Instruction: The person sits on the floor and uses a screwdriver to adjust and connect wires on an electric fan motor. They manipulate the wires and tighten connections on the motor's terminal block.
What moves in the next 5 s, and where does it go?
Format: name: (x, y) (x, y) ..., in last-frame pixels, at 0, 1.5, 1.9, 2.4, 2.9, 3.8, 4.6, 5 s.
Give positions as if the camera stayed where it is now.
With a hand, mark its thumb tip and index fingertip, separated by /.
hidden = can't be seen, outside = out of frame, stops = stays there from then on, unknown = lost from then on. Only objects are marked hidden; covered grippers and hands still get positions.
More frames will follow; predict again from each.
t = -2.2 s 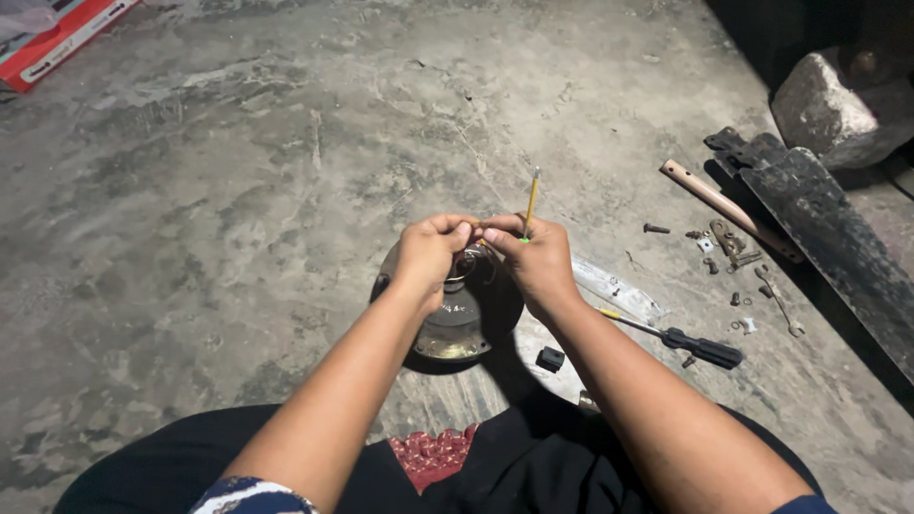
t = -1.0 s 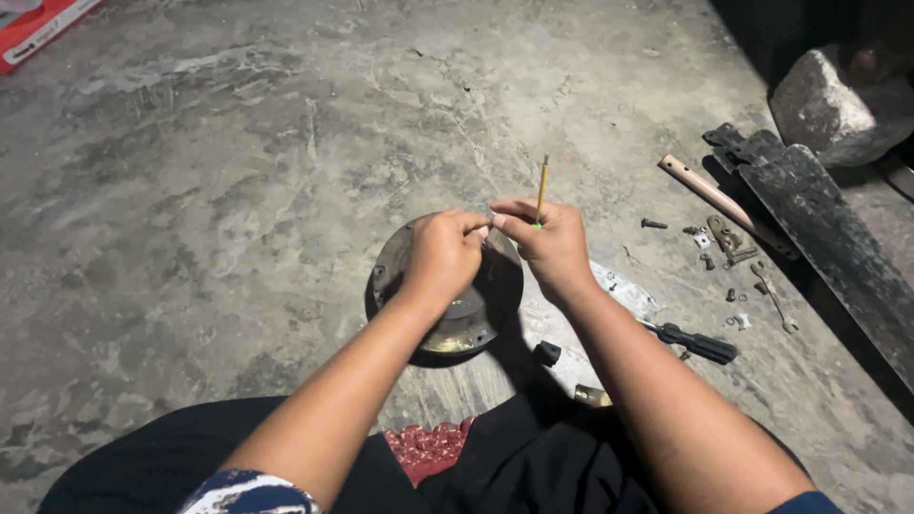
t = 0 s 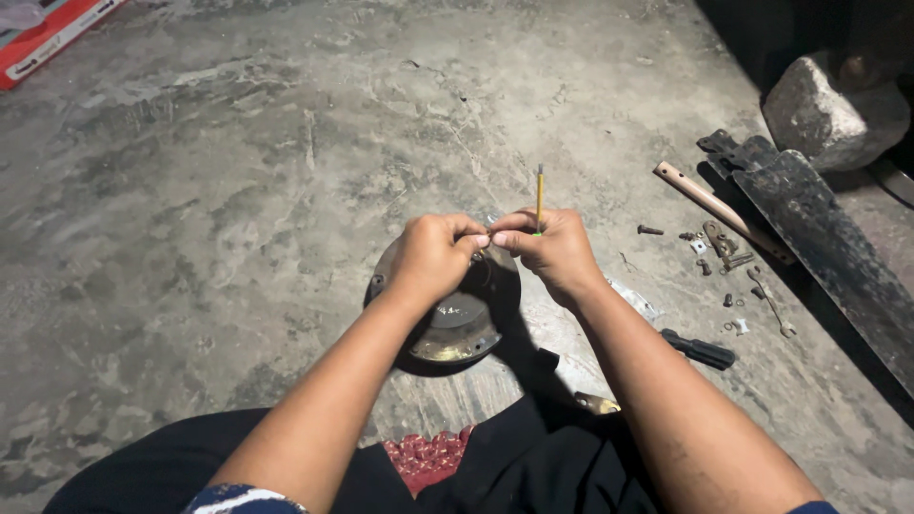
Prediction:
yellow-shafted screwdriver with green handle: (540, 214) (519, 218) (565, 203) (537, 224) (532, 225) (537, 219) (537, 231) (518, 234)
left hand: (483, 237)/(483, 230) (482, 241)/(482, 244) (484, 243)/(486, 243) (486, 253)/(490, 245) (489, 261)/(493, 248) (485, 244)/(489, 244) (475, 250)/(482, 251) (468, 250)/(473, 251)
right hand: (497, 239)/(496, 233) (496, 225)/(498, 239) (527, 208)/(519, 206) (509, 254)/(499, 243) (504, 256)/(504, 252) (499, 251)/(503, 240) (498, 247)/(508, 260) (481, 258)/(479, 240)

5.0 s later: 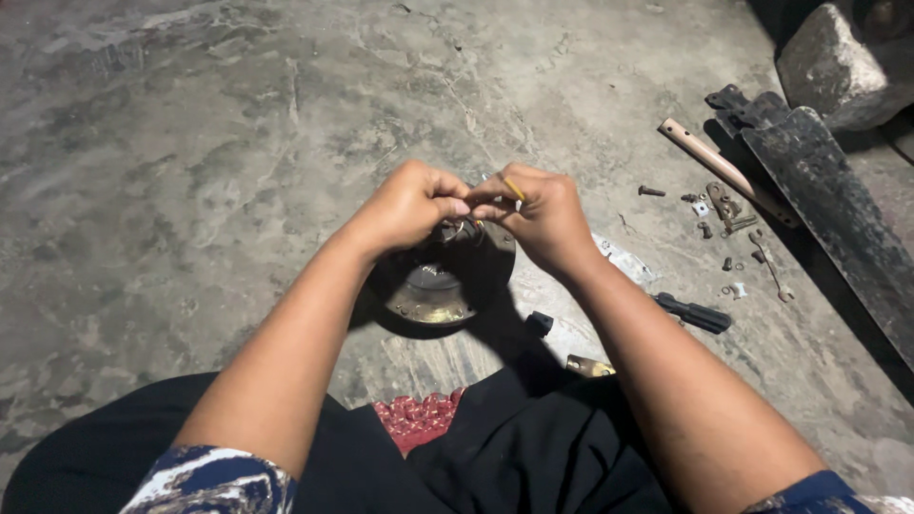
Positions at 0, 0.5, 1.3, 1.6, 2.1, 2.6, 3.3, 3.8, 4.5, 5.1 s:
yellow-shafted screwdriver with green handle: (516, 191) (533, 185) (513, 216) (535, 187) (538, 184) (537, 185) (492, 231) (470, 221) (462, 225) (457, 226)
bundle of yellow, red and white motor wires: (466, 221) (485, 226) (476, 219) (485, 211) (476, 209) (463, 207) (456, 203) stops
white capacitor with terminal block: hidden hidden hidden hidden hidden (430, 202) (427, 202) (404, 210) stops
left hand: (463, 209)/(468, 211) (469, 217)/(477, 217) (476, 206)/(482, 199) (473, 205)/(482, 206) (471, 203)/(471, 173) (406, 216)/(400, 194) (427, 232)/(418, 217) (403, 242)/(403, 236) (400, 249)/(403, 241) (408, 250)/(407, 241)
right hand: (476, 217)/(474, 198) (498, 213)/(508, 223) (502, 208)/(499, 207) (503, 191)/(494, 216) (484, 216)/(473, 195) (484, 222)/(479, 209) (481, 252)/(474, 237) (454, 250)/(453, 230) (452, 251)/(444, 235) (443, 249)/(450, 230)

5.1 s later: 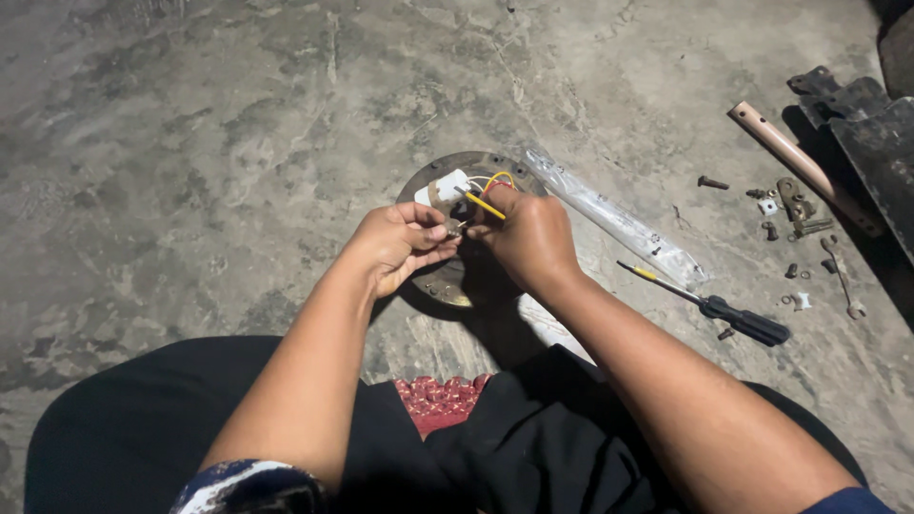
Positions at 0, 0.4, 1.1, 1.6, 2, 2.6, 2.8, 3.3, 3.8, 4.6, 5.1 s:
yellow-shafted screwdriver with green handle: (491, 210) (491, 211) (496, 211) (513, 203) (518, 202) (525, 195) stops
left hand: (440, 230)/(440, 221) (445, 228)/(445, 221) (448, 234)/(447, 223) (454, 230)/(451, 219) (453, 233)/(446, 219) (469, 227)/(470, 219) (468, 216)/(470, 215) (472, 214)/(476, 214) (475, 222)/(481, 214) (468, 220)/(462, 217) (471, 213)/(474, 231)
right hand: (475, 233)/(484, 214) (474, 232)/(485, 213) (479, 229)/(476, 216) (492, 232)/(485, 205) (495, 229)/(488, 208) (495, 221)/(493, 199) (495, 217)/(493, 193) (490, 217)/(485, 200) (497, 220)/(496, 199) stops

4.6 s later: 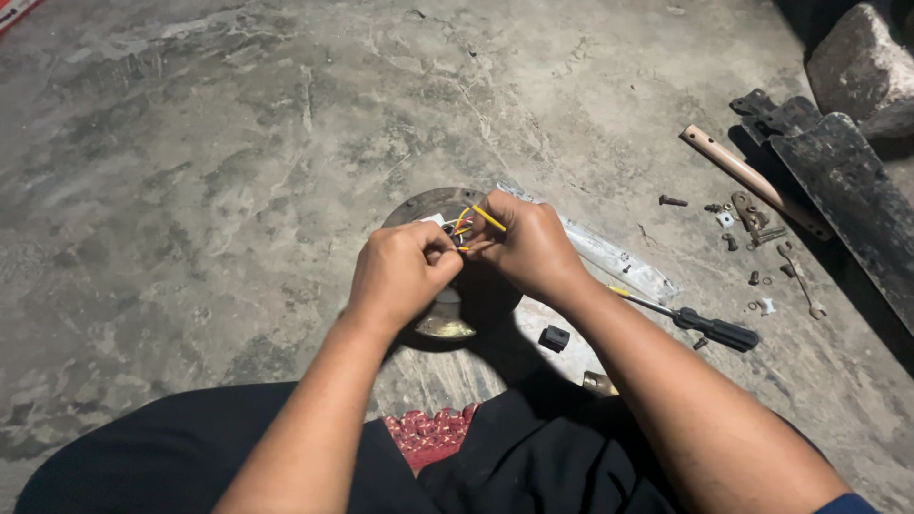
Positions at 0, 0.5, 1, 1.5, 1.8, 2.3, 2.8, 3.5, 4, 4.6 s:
yellow-shafted screwdriver with green handle: (493, 221) (497, 224) (497, 218) (485, 238) (510, 214) (509, 210) (506, 220) (480, 243) (486, 235) (479, 246)
left hand: (448, 253)/(442, 250) (451, 245)/(455, 262) (452, 259)/(450, 245) (454, 241)/(452, 253) (444, 254)/(438, 230) (454, 253)/(453, 240) (452, 257)/(450, 240) (441, 248)/(438, 259) (443, 256)/(442, 245) (419, 271)/(421, 247)
right hand: (473, 248)/(480, 229) (473, 246)/(481, 231) (474, 246)/(482, 230) (474, 243)/(474, 226) (484, 238)/(493, 227) (484, 239)/(488, 227) (477, 243)/(488, 226) (473, 252)/(474, 232) (477, 256)/(464, 240) (474, 255)/(463, 243)

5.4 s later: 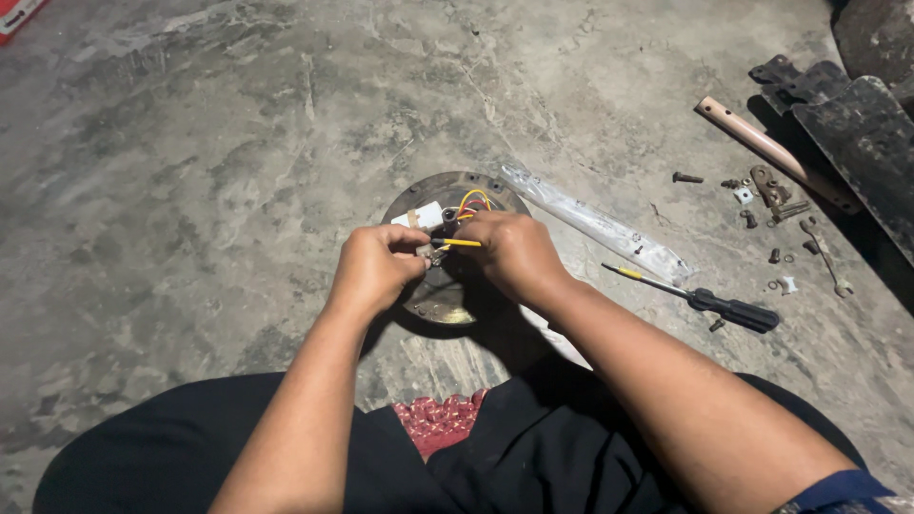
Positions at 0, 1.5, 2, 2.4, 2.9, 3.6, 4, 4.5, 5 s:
yellow-shafted screwdriver with green handle: (466, 243) (463, 241) (459, 242) (462, 237) (453, 257) (470, 230) (489, 211) (506, 238) (492, 282)
white capacitor with terminal block: (418, 218) (420, 218) (421, 218) (427, 221) (434, 217) (438, 213) (438, 211) (438, 212) hidden
left hand: (423, 265)/(424, 243) (422, 261)/(429, 240) (426, 263)/(431, 238) (438, 251)/(443, 253) (442, 246)/(448, 248) (450, 248)/(450, 248) (449, 245)/(448, 242) (451, 237)/(443, 245) (451, 237)/(446, 239)
right hand: (472, 253)/(462, 242) (479, 243)/(463, 237) (472, 240)/(459, 237) (474, 235)/(470, 230) (467, 248)/(465, 240) (471, 240)/(465, 229) (472, 242)/(468, 228) (538, 265)/(521, 245) (516, 297)/(510, 286)

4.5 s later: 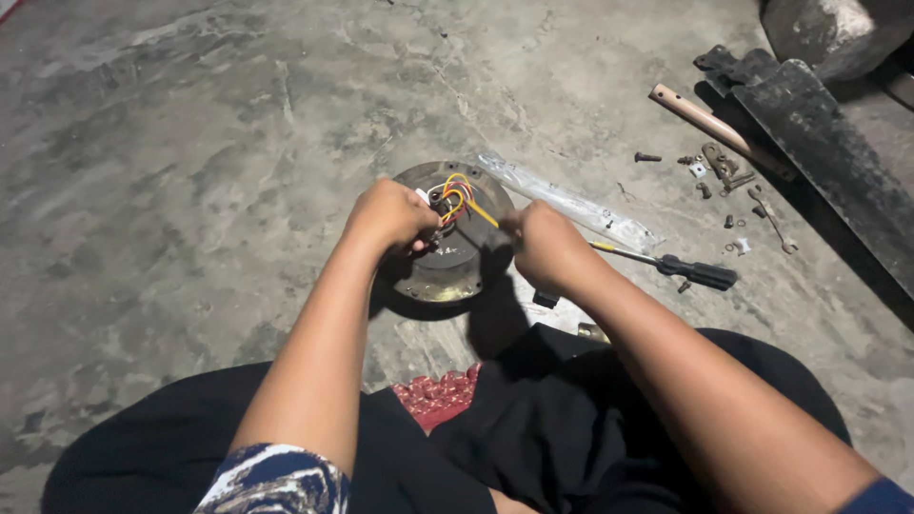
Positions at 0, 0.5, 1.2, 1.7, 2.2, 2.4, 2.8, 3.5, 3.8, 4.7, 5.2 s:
yellow-shafted screwdriver with green handle: (488, 218) (480, 258) (481, 261) (484, 259) (485, 262) (485, 263) (486, 263) (478, 258) stops
right hand: (520, 242)/(503, 225) (503, 270)/(497, 261) (502, 271)/(500, 268) (504, 269)/(497, 274) (503, 266)/(495, 276) (505, 266)/(495, 275) (509, 271)/(496, 272) (492, 273)/(501, 269) (491, 271)/(500, 268) (492, 274)/(502, 276) (484, 275)/(495, 262)

